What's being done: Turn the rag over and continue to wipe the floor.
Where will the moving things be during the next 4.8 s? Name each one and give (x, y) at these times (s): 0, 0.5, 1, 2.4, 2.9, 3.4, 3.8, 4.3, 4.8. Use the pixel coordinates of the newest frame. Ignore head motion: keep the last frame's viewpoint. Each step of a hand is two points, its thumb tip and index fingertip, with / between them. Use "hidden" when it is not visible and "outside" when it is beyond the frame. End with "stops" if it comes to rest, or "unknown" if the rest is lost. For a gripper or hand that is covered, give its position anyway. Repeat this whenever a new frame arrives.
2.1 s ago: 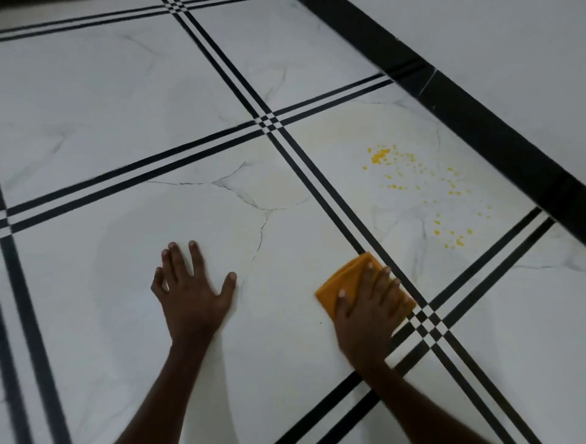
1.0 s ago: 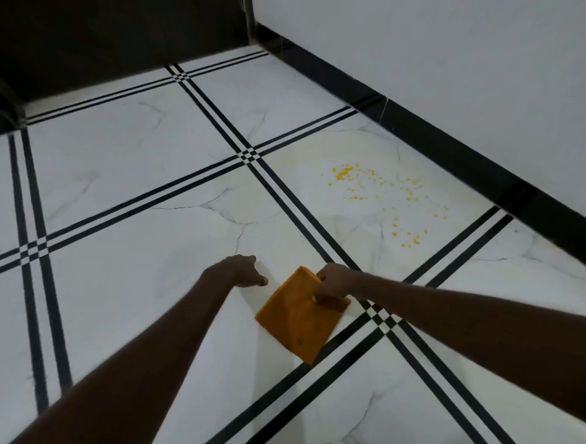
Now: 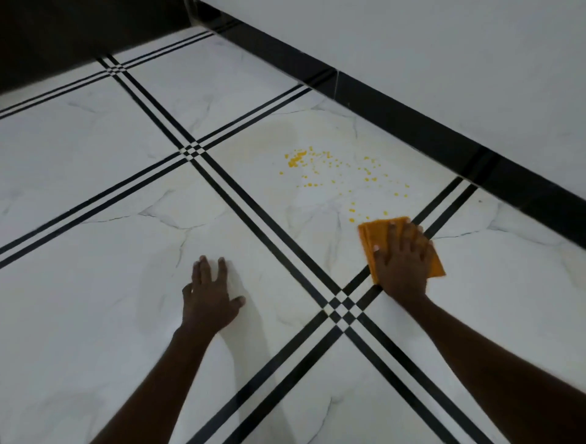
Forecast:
orange rag: (397, 250) (372, 221) (389, 243) (373, 157) (347, 165) (334, 198) (310, 213) (292, 211) (328, 198)
left hand: (243, 296)/(220, 256) (243, 293)/(228, 258) (288, 267)/(269, 219) (252, 247)/(230, 196) (254, 244)/(228, 195) (252, 244)/(227, 196) (253, 246)/(229, 196) (248, 245)/(216, 214) (226, 304)/(195, 240)
right hand: (382, 249)/(399, 229) (352, 223)/(367, 203) (368, 243)/(383, 220) (348, 154)/(364, 148) (327, 165)/(341, 154) (317, 202)/(326, 183) (288, 222)/(299, 195) (270, 215)/(286, 192) (304, 199)/(320, 184)

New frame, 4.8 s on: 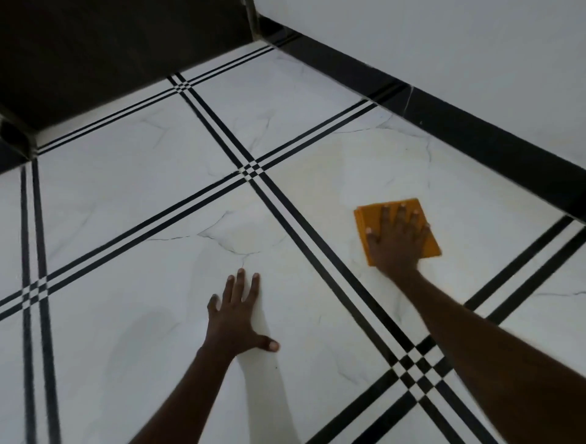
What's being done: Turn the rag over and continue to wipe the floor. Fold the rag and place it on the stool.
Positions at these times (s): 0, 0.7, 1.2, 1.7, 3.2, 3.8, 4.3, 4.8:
orange rag: (396, 232) (299, 252) (284, 261) (255, 142) hidden hidden hidden hidden
left hand: (281, 346)/(252, 270) (268, 333)/(245, 279) (251, 308)/(235, 288) (228, 142)/(233, 148) unknown
right hand: (369, 232)/(386, 215) (276, 265)/(283, 239) (308, 247)/(311, 243) (234, 97)/(237, 92) unknown

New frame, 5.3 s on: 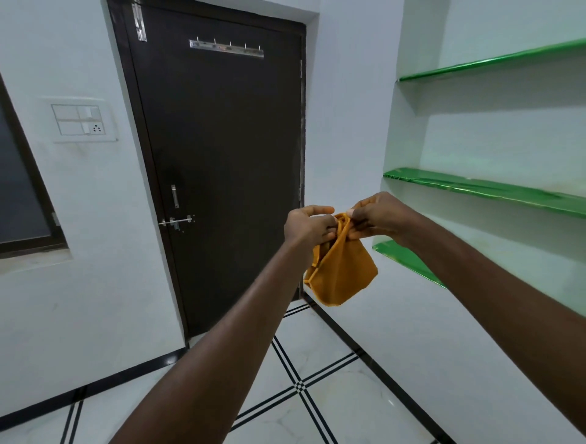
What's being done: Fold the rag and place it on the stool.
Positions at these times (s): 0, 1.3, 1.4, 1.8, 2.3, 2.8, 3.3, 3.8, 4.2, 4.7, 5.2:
orange rag: (341, 264) (411, 205) (412, 207) (420, 199) (411, 196) (387, 225) (396, 233) (416, 209) (414, 246) (480, 285) outside
left hand: (334, 216)/(332, 214) (353, 153)/(346, 151) (355, 152)/(349, 149) (355, 156)/(351, 148) (336, 157)/(335, 156) (346, 175)/(345, 178) (412, 188)/(403, 185) (412, 152)/(419, 151) (374, 210)/(377, 212) (411, 249)/(419, 259) outside
right hand: (347, 213)/(348, 222) (493, 171)/(492, 173) (488, 176)/(491, 174) (495, 169)/(496, 169) (490, 163)/(493, 166) (433, 185)/(434, 193) (441, 165)/(408, 197) (459, 207)/(411, 227) (432, 226)/(418, 228) (496, 263)/(488, 265) outside

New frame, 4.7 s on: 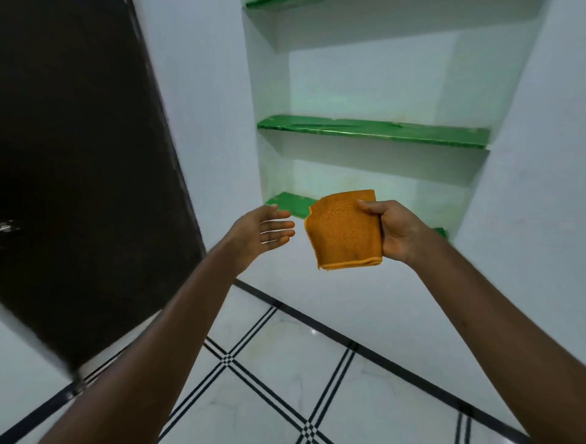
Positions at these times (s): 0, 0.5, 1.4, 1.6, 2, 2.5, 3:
orange rag: (345, 230) outside hidden hidden hidden hidden hidden
left hand: (276, 209)/(288, 217) (482, 279)/(498, 299) unknown
right hand: (354, 205)/(349, 208) outside unknown

